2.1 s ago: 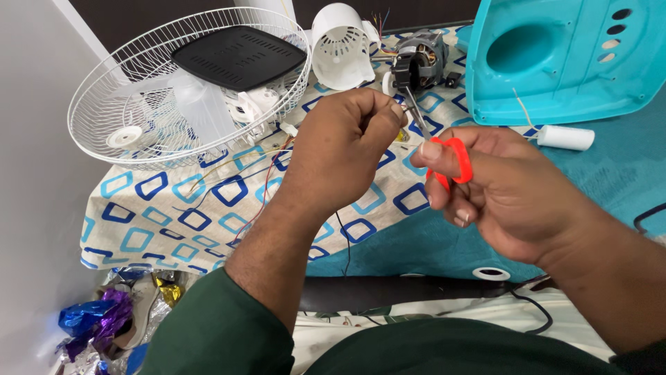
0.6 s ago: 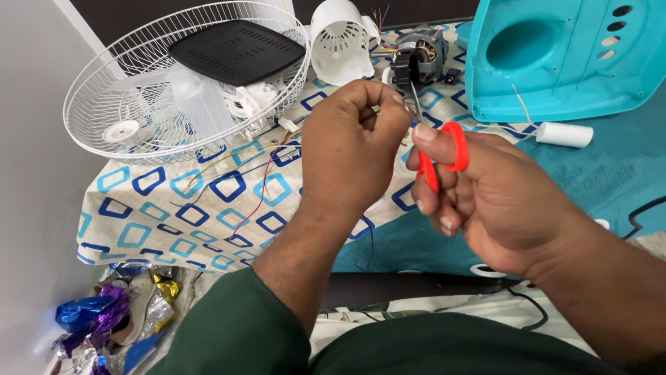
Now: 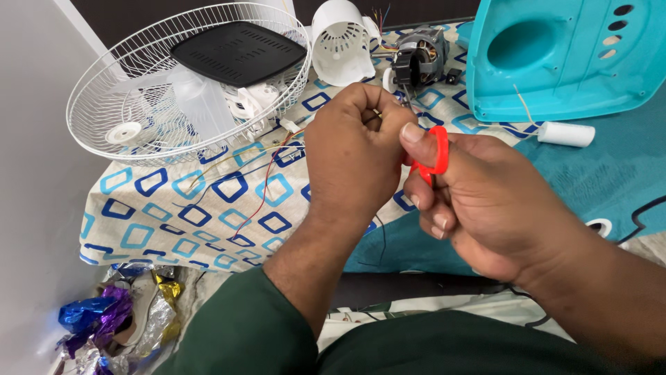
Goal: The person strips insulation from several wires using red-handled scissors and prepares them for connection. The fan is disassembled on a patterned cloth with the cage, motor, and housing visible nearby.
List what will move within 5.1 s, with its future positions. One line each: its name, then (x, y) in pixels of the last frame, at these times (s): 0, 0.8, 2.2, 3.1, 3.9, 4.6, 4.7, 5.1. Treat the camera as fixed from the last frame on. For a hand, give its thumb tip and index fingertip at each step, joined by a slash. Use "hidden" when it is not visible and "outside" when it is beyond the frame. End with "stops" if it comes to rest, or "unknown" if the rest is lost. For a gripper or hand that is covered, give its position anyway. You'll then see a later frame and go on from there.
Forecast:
red-handled scissors: (427, 148) (427, 145) (423, 146) (445, 132) (484, 149) (469, 160) hidden hidden
black wire: (378, 217) (391, 223) (373, 221) (371, 211) (371, 203) (362, 215) stops
left hand: (405, 106)/(396, 117) (402, 112)/(391, 118) (398, 106)/(396, 113) (370, 99)/(365, 109) (376, 112)/(388, 115) (376, 128)/(379, 140) (383, 130)/(386, 142) (400, 128)/(407, 146)
right hand: (416, 129)/(410, 165) (421, 132)/(417, 176) (411, 142)/(417, 170) (440, 109)/(436, 144) (485, 159)/(496, 149) (432, 135)/(425, 101) (414, 136)/(405, 104) (412, 126)/(416, 129)

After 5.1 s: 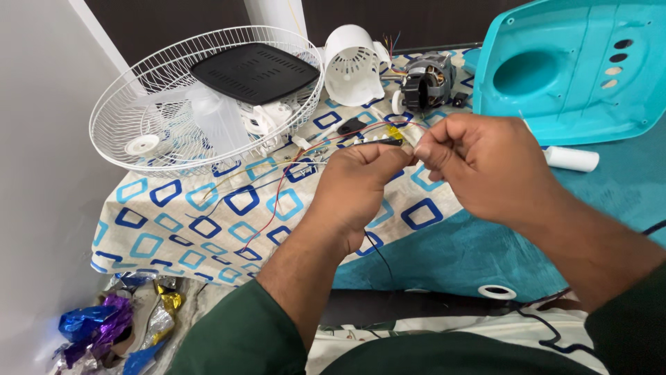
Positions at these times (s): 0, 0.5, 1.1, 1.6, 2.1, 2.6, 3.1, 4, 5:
black wire: (367, 233) (376, 238) (377, 241) (399, 167) (377, 237) (384, 165) (376, 236) (404, 170) (404, 166)
left hand: (408, 148)/(414, 165) (425, 141)/(427, 159) (417, 164)/(415, 180) (427, 163)/(422, 163) (422, 147)/(430, 165) (415, 148)/(411, 155) (418, 147)/(425, 161) (429, 169)/(420, 168) (438, 159)/(430, 171)
right hand: (418, 146)/(422, 149) (456, 124)/(445, 162) (428, 160)/(439, 153) (447, 127)/(454, 173) (433, 142)/(441, 143) (447, 115)/(467, 161) (432, 150)/(434, 149) (442, 136)/(457, 177) (458, 117)/(456, 169)

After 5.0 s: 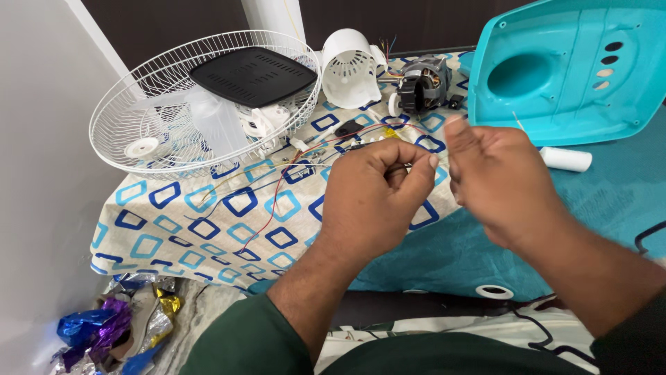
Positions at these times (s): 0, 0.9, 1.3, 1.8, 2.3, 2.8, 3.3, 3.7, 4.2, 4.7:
black wire: (401, 169) (378, 242) (386, 216) (321, 136) (319, 147) (313, 154) (309, 158) (324, 153) stops
red wire: (290, 161) (290, 161) (290, 161) (290, 161) (290, 161) (290, 161) (290, 161) (279, 178) (286, 196) (226, 148)
left hand: (434, 162)/(427, 174) (418, 149)/(424, 166) (357, 128)/(367, 134) (183, 93)/(194, 90) (196, 177)/(200, 184) (217, 185)/(206, 188) (226, 182)/(205, 180) (293, 202)/(279, 196) (286, 202)/(300, 179) (192, 140)/(216, 137)
right hand: (453, 121)/(452, 171) (481, 119)/(484, 168) (393, 240)/(389, 233) (453, 179)/(452, 175) (417, 133)/(422, 126) (411, 137)/(411, 117) (394, 141)/(389, 135) (373, 162)/(366, 147) stops

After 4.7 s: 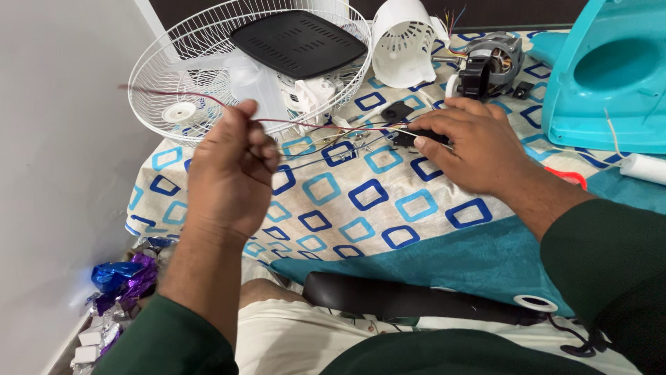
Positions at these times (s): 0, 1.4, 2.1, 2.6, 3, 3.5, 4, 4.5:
red-handled scissors: (555, 174) hidden (555, 179) (556, 172) (527, 165) (547, 186) stops
red wire: (265, 120) (466, 180) (435, 189) (431, 183) (403, 274) (403, 280) (454, 183) (449, 183)
left hand: (227, 106)/(254, 104) (462, 179)/(459, 199) (469, 173)/(473, 174) (458, 152)/(461, 160) (463, 155)/(467, 169) (473, 165)/(473, 177) (493, 171)/(483, 172) (484, 161)/(474, 166)
right hand: (419, 146)/(416, 125) (487, 150)/(473, 154) (563, 191)/(573, 171) (563, 185)/(566, 165) (537, 168)/(524, 156) (523, 146)/(516, 152) (521, 130)/(501, 150) (511, 125)/(501, 155)

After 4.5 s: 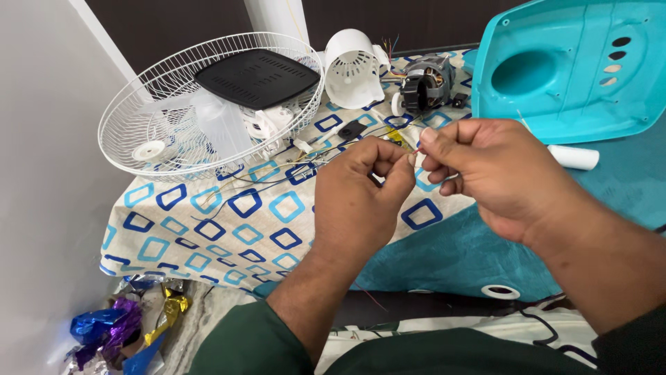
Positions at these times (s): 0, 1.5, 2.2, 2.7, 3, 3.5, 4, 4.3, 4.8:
red wire: (385, 182) (391, 259) (371, 263) (418, 168) (411, 168) (316, 140) (314, 156) stops
white wire: (425, 165) (425, 165) (425, 165) (425, 165) (425, 165) (425, 165) (383, 160) (382, 163) (434, 132)
left hand: (411, 161)/(405, 167) (431, 179)/(428, 179) (404, 151)/(422, 165) (410, 168)/(419, 194) (348, 191)/(353, 201) (260, 169)/(257, 169) (277, 172)/(278, 166) (286, 176)/(286, 172) (283, 178)/(283, 175)
right hand: (432, 131)/(430, 156) (428, 167)/(431, 171) (429, 162)/(422, 152) (445, 153)/(440, 159) (529, 127)/(527, 129) (465, 121)/(463, 124) (418, 171)/(425, 158) (420, 178)/(427, 175) (522, 140)/(515, 153)

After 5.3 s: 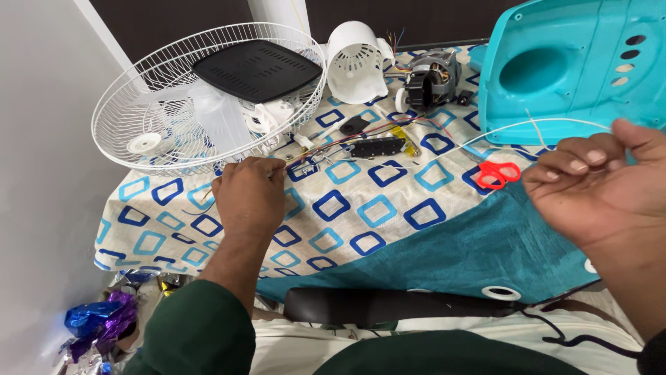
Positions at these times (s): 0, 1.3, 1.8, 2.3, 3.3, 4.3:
white wire: (520, 124) (483, 187) (491, 205) (486, 255) (401, 173) (353, 234)
left hand: (281, 172)/(280, 165) (468, 217)/(468, 208) (459, 245)/(454, 246) (403, 211)/(420, 211) (389, 178)/(387, 206) (369, 159)/(363, 182)
right hand: (616, 129)/(609, 159) (513, 146)/(452, 126) (506, 153)/(499, 160) (452, 183)/(437, 194) (447, 122)/(442, 136) (478, 96)/(471, 111)

